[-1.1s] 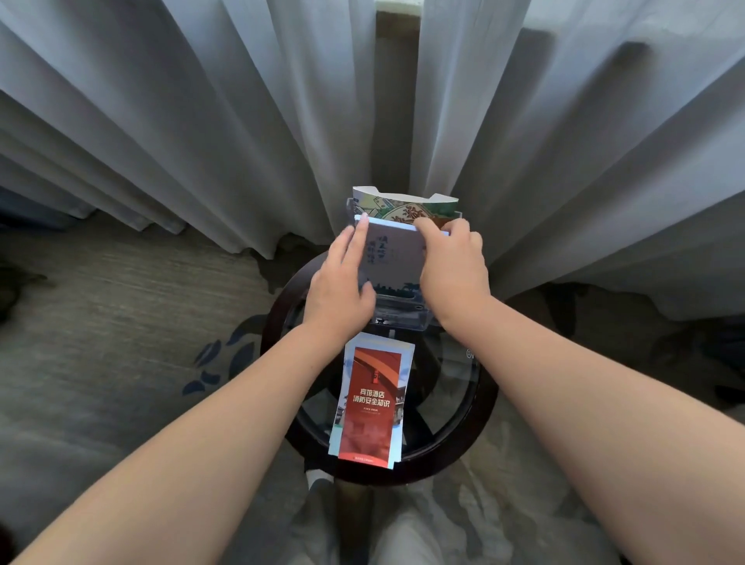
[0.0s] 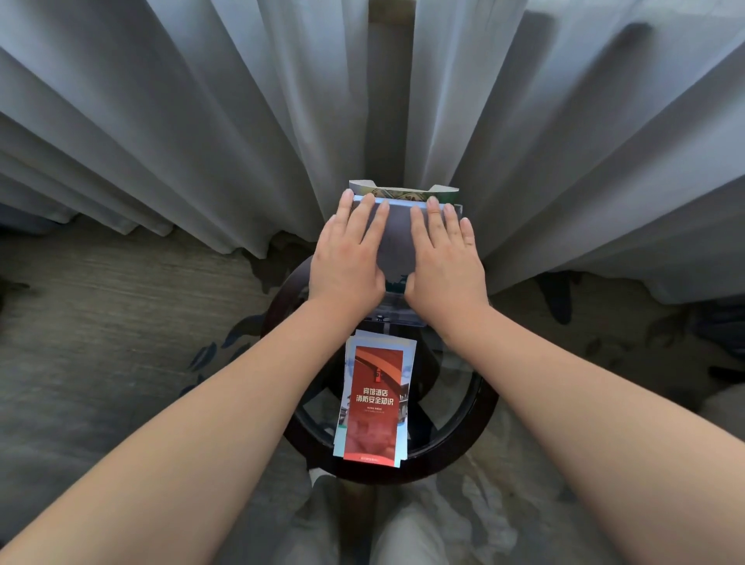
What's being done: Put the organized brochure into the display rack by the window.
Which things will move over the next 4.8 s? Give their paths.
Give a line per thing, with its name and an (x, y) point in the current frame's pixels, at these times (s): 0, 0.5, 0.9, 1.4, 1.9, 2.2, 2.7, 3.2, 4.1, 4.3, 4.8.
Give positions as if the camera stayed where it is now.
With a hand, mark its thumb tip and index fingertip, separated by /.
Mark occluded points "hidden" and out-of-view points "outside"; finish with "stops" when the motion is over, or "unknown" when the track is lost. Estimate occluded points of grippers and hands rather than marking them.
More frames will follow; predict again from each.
stack of brochures with red cover: (375, 401) (375, 401) (375, 401) (374, 400) (373, 416) (370, 376) (370, 376) (366, 380) (375, 305) (397, 283) (408, 274)
left hand: (369, 266)/(375, 206) (350, 312)/(364, 250) (341, 400)/(347, 353) (380, 414)/(353, 370) (365, 413)/(349, 385) (355, 381)/(336, 352) (361, 384)/(331, 357) (344, 380)/(354, 353) (329, 306)/(354, 283) (350, 282)/(374, 255) (371, 264)/(390, 247)
right hand: (418, 268)/(422, 202) (408, 320)/(408, 253) (403, 412)/(392, 359) (395, 437)/(391, 393) (388, 426)/(392, 397) (388, 386)/(408, 349) (382, 385)/(406, 354) (383, 371)/(375, 334) (404, 296)/(389, 270) (423, 271)/(409, 244) (428, 267)/(422, 240)

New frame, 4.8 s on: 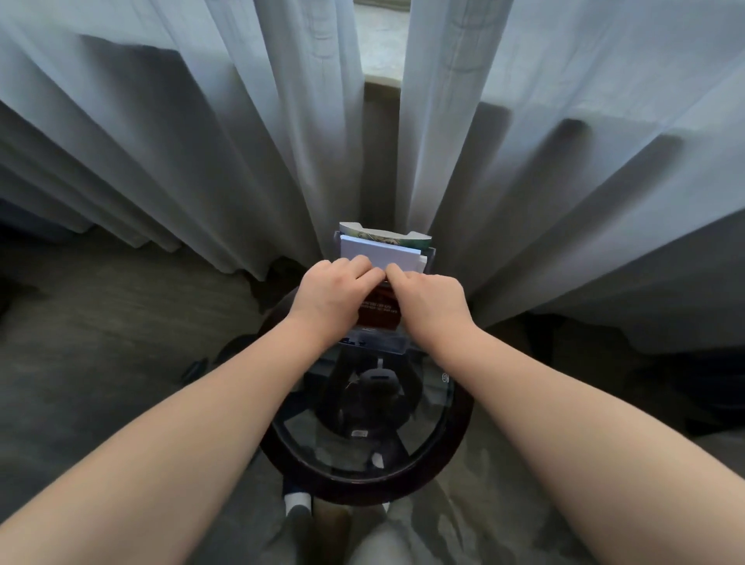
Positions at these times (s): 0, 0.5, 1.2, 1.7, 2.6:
left hand: (350, 292)/(367, 279) (347, 313)/(366, 293) (344, 315)/(359, 269) (342, 318)/(362, 268) (331, 329)/(333, 286)
right hand: (398, 299)/(394, 276) (392, 310)/(388, 286) (399, 331)/(393, 275) (394, 327)/(397, 271) (404, 349)/(418, 301)

